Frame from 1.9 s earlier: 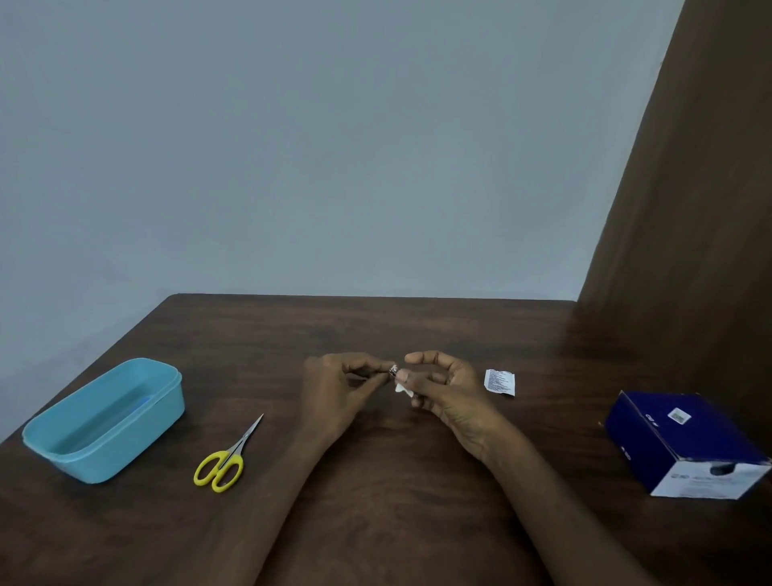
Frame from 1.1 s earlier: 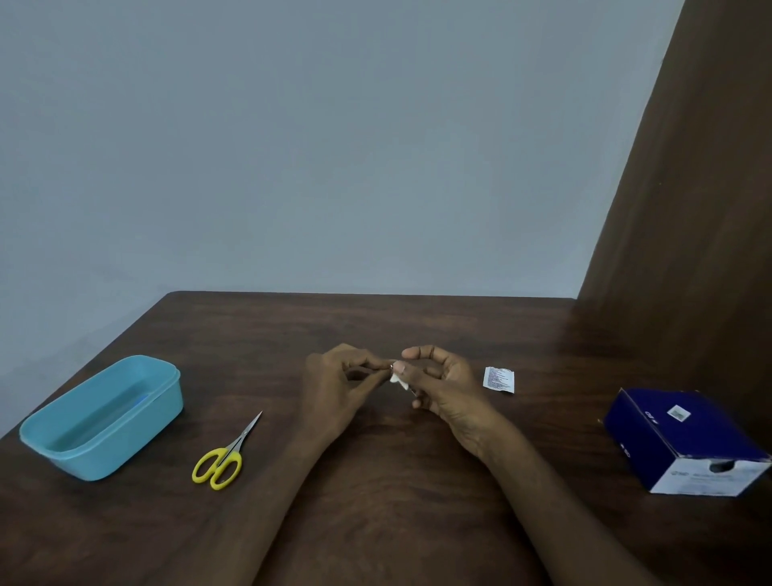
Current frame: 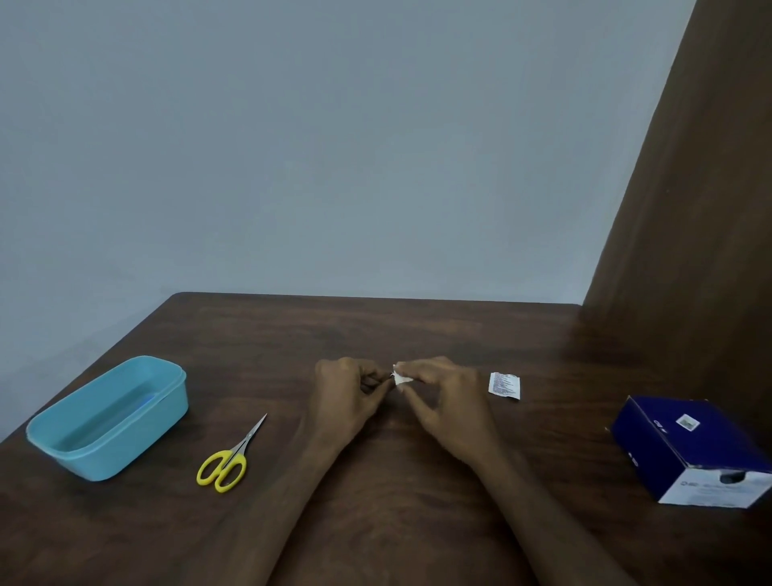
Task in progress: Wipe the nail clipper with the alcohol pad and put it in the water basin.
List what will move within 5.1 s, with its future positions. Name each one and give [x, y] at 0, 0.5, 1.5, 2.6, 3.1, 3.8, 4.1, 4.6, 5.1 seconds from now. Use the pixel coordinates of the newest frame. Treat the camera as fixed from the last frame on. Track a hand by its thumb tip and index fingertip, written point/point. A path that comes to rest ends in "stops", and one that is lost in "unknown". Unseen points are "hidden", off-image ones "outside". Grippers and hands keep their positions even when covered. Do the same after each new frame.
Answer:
silver nail clipper: [390, 376] [397, 374] [396, 374] [401, 379] [408, 396] [407, 388] [418, 378] [408, 376] [403, 383]
white alcohol pad: [402, 378] [404, 373] [404, 370] [410, 373] [415, 385] [407, 371] [414, 359] [413, 355] [407, 363]
left hand: [390, 384]/[384, 391] [394, 380]/[384, 384] [394, 378]/[383, 385] [398, 384]/[393, 381] [402, 381]/[402, 366] [398, 371]/[395, 359] [408, 376]/[402, 346] [409, 384]/[413, 380] [405, 385]/[399, 404]
right hand: [407, 383]/[399, 363] [401, 380]/[398, 366] [411, 374]/[406, 368] [409, 375]/[404, 364] [401, 388]/[406, 387] [401, 377]/[397, 369] [416, 362]/[416, 356] [414, 359]/[411, 350] [402, 372]/[404, 359]

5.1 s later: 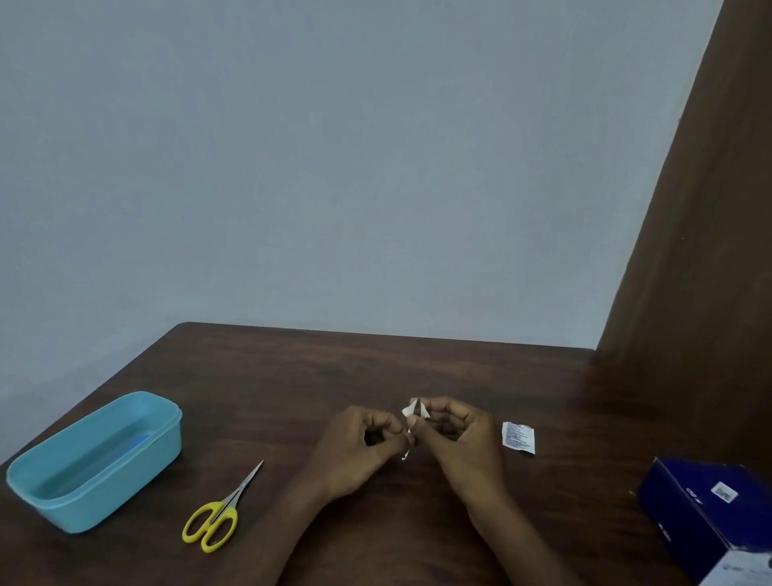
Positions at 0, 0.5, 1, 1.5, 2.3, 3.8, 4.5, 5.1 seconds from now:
silver nail clipper: [410, 431] [415, 425] [411, 429] [412, 427] [404, 428] [398, 407] [422, 422] [407, 408]
white alcohol pad: [415, 408] [421, 400] [418, 413] [449, 392] [419, 424] [441, 411] [426, 407] [424, 406]
left hand: [413, 433]/[405, 454] [414, 428]/[414, 441] [412, 430]/[410, 446] [404, 442]/[401, 446] [401, 438]/[388, 437] [391, 411]/[383, 415] [409, 426]/[412, 419] [399, 419]/[396, 420]
right hand: [409, 418]/[412, 405] [424, 401]/[425, 394] [415, 412]/[428, 397] [451, 392]/[450, 385] [427, 430]/[422, 422] [443, 407]/[443, 409] [432, 405]/[428, 404] [427, 407]/[426, 406]

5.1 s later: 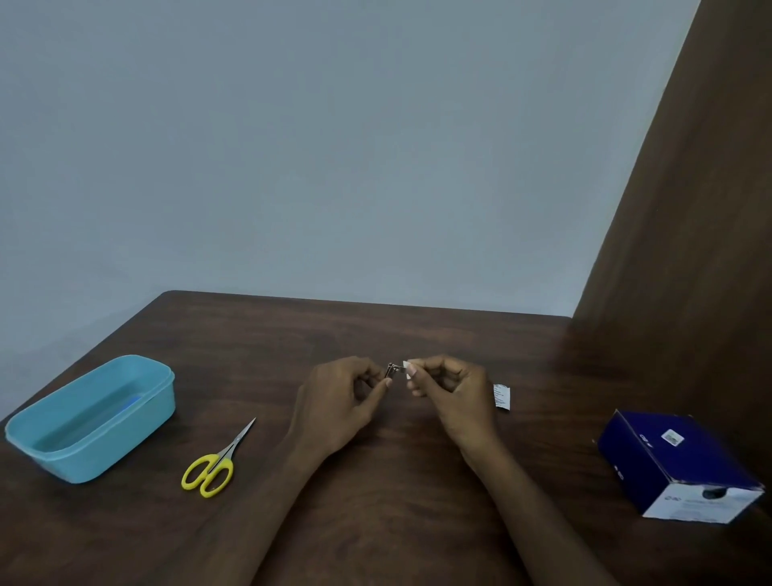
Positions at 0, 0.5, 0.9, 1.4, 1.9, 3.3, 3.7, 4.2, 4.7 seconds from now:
silver nail clipper: [392, 370] [392, 368] [392, 370] [381, 369] [382, 367] [392, 373] [390, 367] [398, 372] [379, 381]
white alcohol pad: [408, 367] [402, 377] [411, 368] [390, 375] hidden [406, 364] [385, 379] [393, 381] [386, 386]
left hand: [385, 379]/[381, 381] [389, 379]/[387, 373] [388, 380]/[386, 384] [380, 374]/[380, 382] [377, 376]/[380, 375] [381, 382]/[384, 368] [378, 380]/[381, 365] [384, 376]/[387, 375] [382, 374]/[378, 364]
right hand: [410, 369]/[410, 368] [402, 376]/[398, 376] [414, 369]/[416, 369] [393, 379]/[396, 378] [383, 390]/[387, 388] [412, 367]/[411, 363] [388, 387]/[387, 384] [394, 380]/[396, 389] [386, 383]/[385, 385]

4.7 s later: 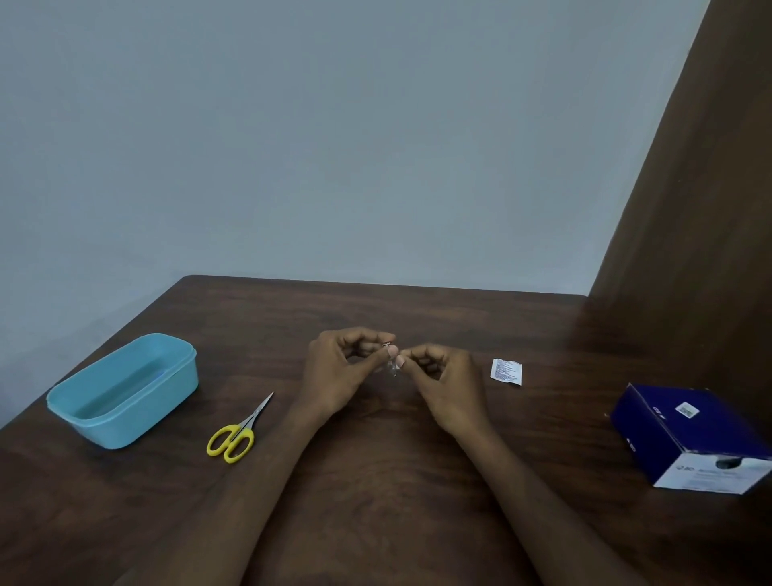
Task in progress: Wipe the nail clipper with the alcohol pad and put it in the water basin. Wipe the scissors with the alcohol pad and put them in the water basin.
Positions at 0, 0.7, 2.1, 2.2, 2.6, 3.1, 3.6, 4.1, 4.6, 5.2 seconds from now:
silver nail clipper: [391, 356] [348, 364] hidden hidden hidden hidden hidden hidden [121, 405] [121, 405]
white alcohol pad: [398, 361] [377, 378] [361, 396] [361, 396] [363, 391] [369, 383] [404, 357] [406, 346] [407, 345] [433, 337]
yellow-handled scissors: [241, 429] [241, 429] [241, 429] [241, 429] [241, 429] [246, 424] [366, 365] [391, 342] [394, 339] [400, 346]
left hand: [394, 350]/[390, 340] [343, 362]/[347, 334] [160, 402]/[107, 376] [164, 401]/[110, 374] [208, 378]/[199, 361] [265, 441]/[251, 409] [371, 374]/[373, 356] [395, 342]/[398, 338] [393, 336]/[402, 345] [407, 346]/[402, 356]
right hand: [397, 358]/[397, 360] [390, 377]/[382, 375] [364, 395]/[366, 396] [365, 397]/[367, 396] [363, 393]/[363, 379] [370, 386]/[370, 374] [407, 361]/[407, 364] [406, 352]/[410, 354] [405, 352]/[409, 353] [437, 336]/[434, 340]

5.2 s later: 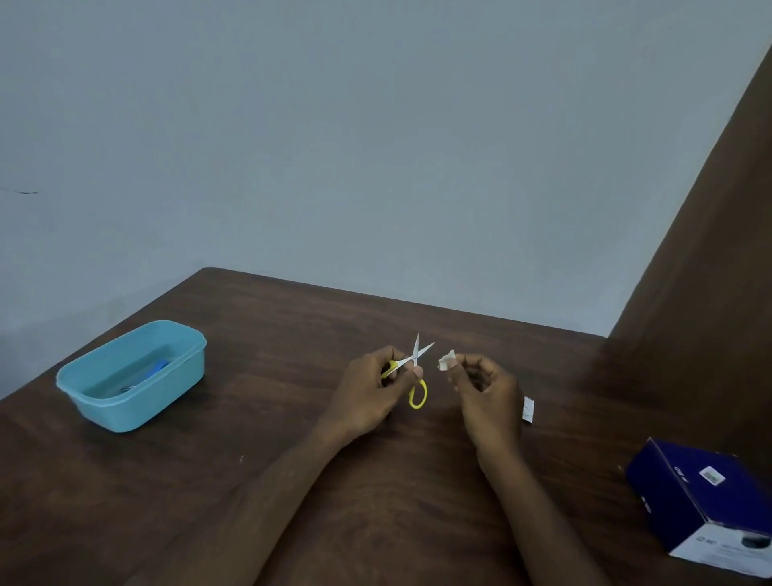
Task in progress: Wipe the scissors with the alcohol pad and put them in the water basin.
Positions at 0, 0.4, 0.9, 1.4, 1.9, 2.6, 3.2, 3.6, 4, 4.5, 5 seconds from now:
white alcohol pad: [446, 360] [430, 361] [441, 355] [468, 353] [439, 363] [437, 360] [438, 372] [428, 367] [464, 346] [438, 373] [461, 351]
yellow-handled scissors: [411, 365] [419, 373] [421, 376] [425, 378] [417, 370] [419, 372] [427, 381] stops
left hand: [418, 366]/[412, 376] [425, 375]/[412, 387] [427, 381]/[412, 389] [433, 385]/[418, 391] [425, 373]/[408, 385] [424, 376]/[405, 387] [433, 384]/[413, 395] [431, 387]/[419, 395] [433, 388]/[415, 394] [435, 389]/[416, 398] [436, 393]/[412, 406]
right hand: [450, 360]/[447, 363] [430, 364]/[430, 374] [440, 352]/[448, 362] [466, 354]/[469, 358] [442, 360]/[428, 358] [441, 362]/[444, 349] [458, 365]/[438, 366] [431, 368]/[434, 361] [460, 347]/[477, 339] [456, 378]/[440, 366] [459, 357]/[468, 347]

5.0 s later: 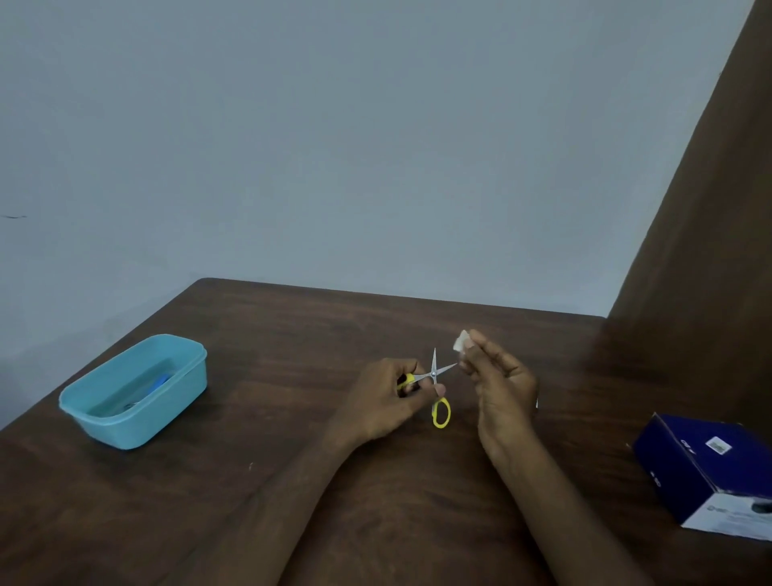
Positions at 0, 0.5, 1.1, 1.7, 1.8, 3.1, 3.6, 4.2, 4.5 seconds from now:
white alcohol pad: [462, 342] [451, 347] [470, 346] [446, 356] [459, 347] [435, 360] [435, 356] [458, 342] [435, 353]
left hand: [440, 386]/[417, 401] [437, 381]/[407, 398] [435, 376]/[408, 393] [433, 379]/[410, 396] [436, 379]/[415, 396] [438, 392]/[426, 404] [440, 396]/[418, 402] [435, 384]/[411, 390] [432, 381]/[408, 388]
right hand: [461, 348]/[469, 337] [454, 357]/[460, 336] [477, 357]/[485, 335] [446, 355]/[448, 357] [459, 345]/[462, 347] [438, 356]/[443, 364] [438, 354]/[445, 359] [462, 341]/[466, 348] [440, 351]/[445, 351]

